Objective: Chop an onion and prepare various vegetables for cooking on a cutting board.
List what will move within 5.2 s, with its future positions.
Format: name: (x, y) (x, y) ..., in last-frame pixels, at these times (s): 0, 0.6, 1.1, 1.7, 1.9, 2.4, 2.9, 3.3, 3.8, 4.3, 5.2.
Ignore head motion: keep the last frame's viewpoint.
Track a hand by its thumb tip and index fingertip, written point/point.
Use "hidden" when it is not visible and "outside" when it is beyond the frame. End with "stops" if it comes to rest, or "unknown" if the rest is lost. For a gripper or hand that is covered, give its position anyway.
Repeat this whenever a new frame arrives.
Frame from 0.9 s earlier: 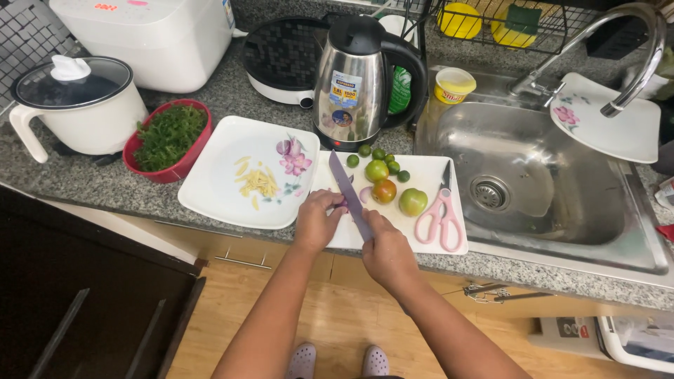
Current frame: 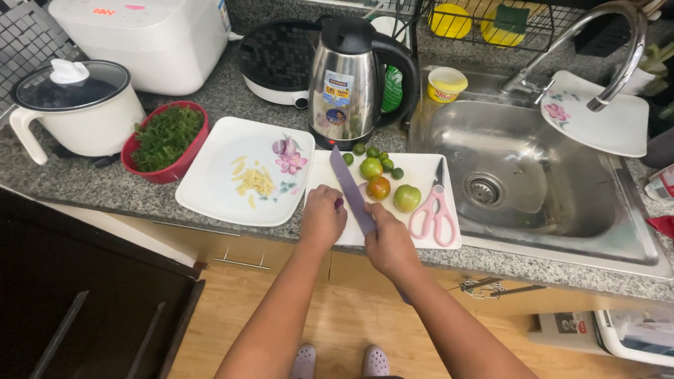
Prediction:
purple kitchen knife: (358, 208) (351, 211) (353, 214) (353, 213) (351, 213) (350, 208) (346, 211) (346, 212) (371, 211) (370, 216) (359, 208)
left hand: (339, 206)/(341, 199) (335, 205)/(338, 199) (336, 205)/(337, 200) (338, 204)/(339, 199) (336, 204)/(339, 199) (337, 202)/(335, 198) (336, 204)/(336, 199) (335, 204)/(334, 199) (350, 200)/(346, 193) (343, 204)/(339, 188) (337, 212)/(331, 189)
right hand: (375, 232)/(368, 206) (366, 233)/(359, 207) (368, 240)/(363, 216) (370, 241)/(364, 215) (368, 243)/(361, 216) (365, 233)/(360, 208) (360, 237)/(354, 213) (360, 237)/(354, 213) (388, 242)/(384, 220) (385, 252)/(382, 229) (376, 240)/(367, 218)

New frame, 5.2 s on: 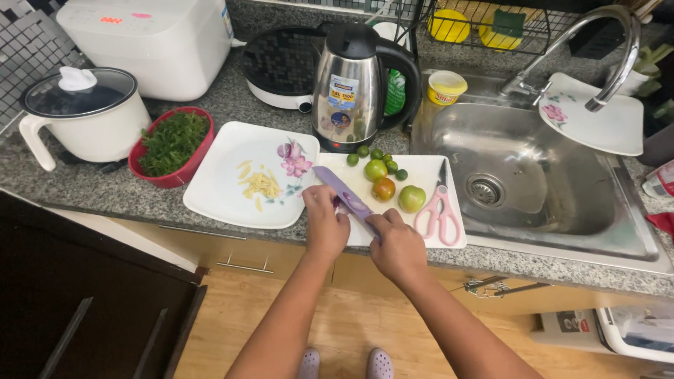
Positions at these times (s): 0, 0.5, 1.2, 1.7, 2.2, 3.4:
purple kitchen knife: (360, 211) (353, 213) (381, 213) (363, 212) (358, 218) (373, 222)
left hand: (338, 215)/(333, 193) (337, 217)/(350, 194) (344, 220)/(333, 195) (340, 213)/(352, 189) (338, 215)/(350, 194) (347, 212)/(338, 184)
right hand: (377, 241)/(368, 220) (371, 241)/(360, 220) (392, 231)/(392, 213) (383, 244)/(370, 224) (380, 246)/(367, 227) (386, 241)/(381, 228)

